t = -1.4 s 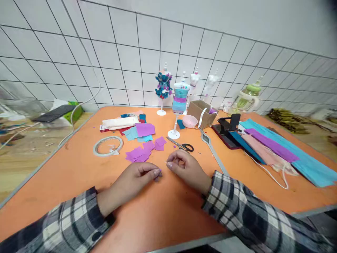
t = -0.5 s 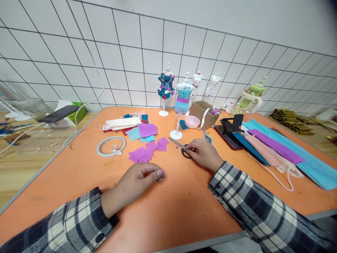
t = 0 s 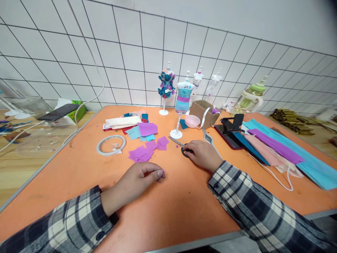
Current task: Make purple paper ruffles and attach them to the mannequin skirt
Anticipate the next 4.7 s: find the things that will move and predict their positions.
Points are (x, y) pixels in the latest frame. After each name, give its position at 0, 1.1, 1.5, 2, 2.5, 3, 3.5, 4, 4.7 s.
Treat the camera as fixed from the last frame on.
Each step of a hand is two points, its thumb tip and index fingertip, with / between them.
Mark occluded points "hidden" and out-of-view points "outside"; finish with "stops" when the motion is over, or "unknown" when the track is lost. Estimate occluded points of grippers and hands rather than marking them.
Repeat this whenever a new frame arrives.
pleated purple paper ruffle: (163, 174) (164, 174) (166, 177) (161, 171) (161, 170) (161, 166) (163, 166) (164, 167) (158, 163)
left hand: (162, 172)/(163, 180) (165, 173)/(165, 183) (166, 176)/(167, 186) (160, 170)/(163, 176) (159, 169)/(161, 175) (160, 164)/(161, 172) (159, 167)/(162, 172) (160, 167)/(162, 174) (156, 161)/(158, 168)
right hand: (187, 152)/(184, 151) (162, 175)/(165, 173) (167, 175)/(168, 177) (179, 156)/(175, 151) (187, 150)/(186, 152) (166, 168)/(167, 167) (161, 169)/(163, 165) (164, 168)/(166, 168) (162, 173)/(163, 170)

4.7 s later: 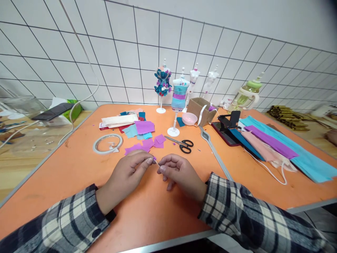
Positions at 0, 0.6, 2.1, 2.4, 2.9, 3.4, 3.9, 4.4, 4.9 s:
pleated purple paper ruffle: (154, 160) (161, 192) (159, 171) (158, 170) (158, 171) (158, 194) (159, 187) (161, 185) (160, 184)
left hand: (152, 158)/(154, 166) (166, 190)/(158, 204) (153, 169)/(152, 173) (154, 169)/(154, 174) (158, 168)/(157, 178) (160, 197)/(154, 206) (164, 187)/(155, 197) (163, 186)/(158, 196) (162, 183)/(160, 193)
right hand: (158, 170)/(159, 167) (162, 185)/(163, 189) (161, 169)/(160, 176) (158, 174)/(160, 176) (158, 173)/(160, 175) (163, 191)/(159, 190) (164, 177)/(164, 177) (162, 182)/(163, 181) (163, 181)/(163, 182)

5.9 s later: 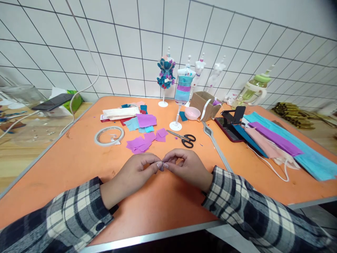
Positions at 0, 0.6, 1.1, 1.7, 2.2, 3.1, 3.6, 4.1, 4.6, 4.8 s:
pleated purple paper ruffle: (162, 166) (160, 167) (159, 163) (162, 161) (162, 162) (161, 161) (162, 157) (162, 160) stops
left hand: (161, 163)/(160, 173) (163, 162)/(159, 175) (160, 155)/(169, 162) (163, 160)/(158, 168) (162, 162)/(156, 170) (163, 164)/(161, 170) (166, 163)/(164, 164) (164, 166)/(163, 170) (162, 164)/(161, 167) (163, 165)/(163, 168)
right hand: (161, 165)/(162, 165) (165, 167)/(163, 155) (169, 161)/(168, 164) (167, 165)/(168, 143) (165, 171)/(166, 139) (163, 163)/(165, 163) (165, 156)/(166, 157) (166, 160)/(168, 162) (166, 159)/(168, 161) (165, 162)/(166, 162)

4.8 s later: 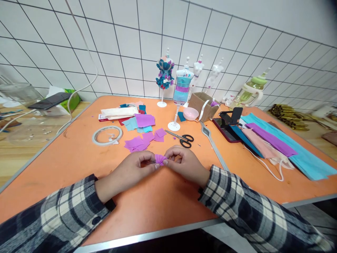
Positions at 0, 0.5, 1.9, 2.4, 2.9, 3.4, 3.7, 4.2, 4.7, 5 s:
pleated purple paper ruffle: (160, 160) (163, 152) (162, 156) (160, 163) (160, 158) (163, 164) (161, 157) (164, 155) (162, 157) (160, 164)
left hand: (161, 165)/(160, 168) (162, 159)/(162, 158) (163, 160)/(163, 153) (161, 162)/(159, 165) (164, 161)/(162, 162) (164, 165)/(162, 168) (164, 163)/(164, 163) (160, 160)/(161, 162) (162, 158)/(162, 157) (159, 155)/(162, 162)
right hand: (163, 162)/(164, 161) (166, 155)/(167, 155) (162, 159)/(164, 159) (160, 163)/(160, 148) (162, 156)/(163, 156) (162, 157)/(165, 159) (165, 151)/(164, 152) (167, 149)/(168, 152) (165, 152)/(166, 153) (161, 157)/(161, 159)

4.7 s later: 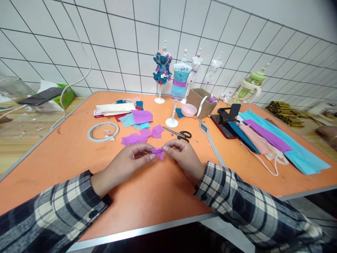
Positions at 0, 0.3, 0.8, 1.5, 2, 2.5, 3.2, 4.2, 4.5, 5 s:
pleated purple paper ruffle: (158, 153) (157, 160) (160, 158) (159, 154) (153, 147) (156, 162) (159, 159) (156, 159) stops
left hand: (158, 154)/(159, 154) (156, 152)/(159, 158) (159, 157)/(161, 161) (161, 159)/(163, 153) (154, 148)/(153, 147) (159, 158)/(158, 164) (160, 158)/(160, 161) (158, 153)/(159, 155) (159, 155)/(160, 156) (153, 151)/(155, 139)
right hand: (161, 148)/(163, 149) (158, 153)/(158, 155) (158, 152)/(163, 153) (157, 155)/(161, 153) (161, 157)/(153, 147) (162, 155)/(158, 152) (163, 154)/(159, 152) (158, 156)/(158, 155) (157, 157)/(157, 155) (158, 153)/(160, 154)

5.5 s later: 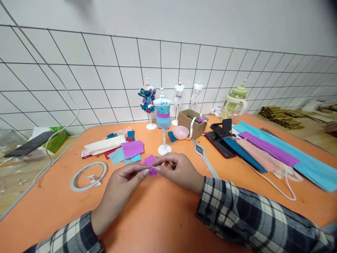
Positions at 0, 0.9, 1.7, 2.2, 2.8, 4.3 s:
pleated purple paper ruffle: (153, 171) (162, 134) (164, 133) stops
right hand: (155, 168)/(151, 167) (163, 129)/(163, 132) (164, 130)/(167, 135) (166, 131)/(168, 135) (168, 129)/(170, 134) (171, 133)/(172, 129)

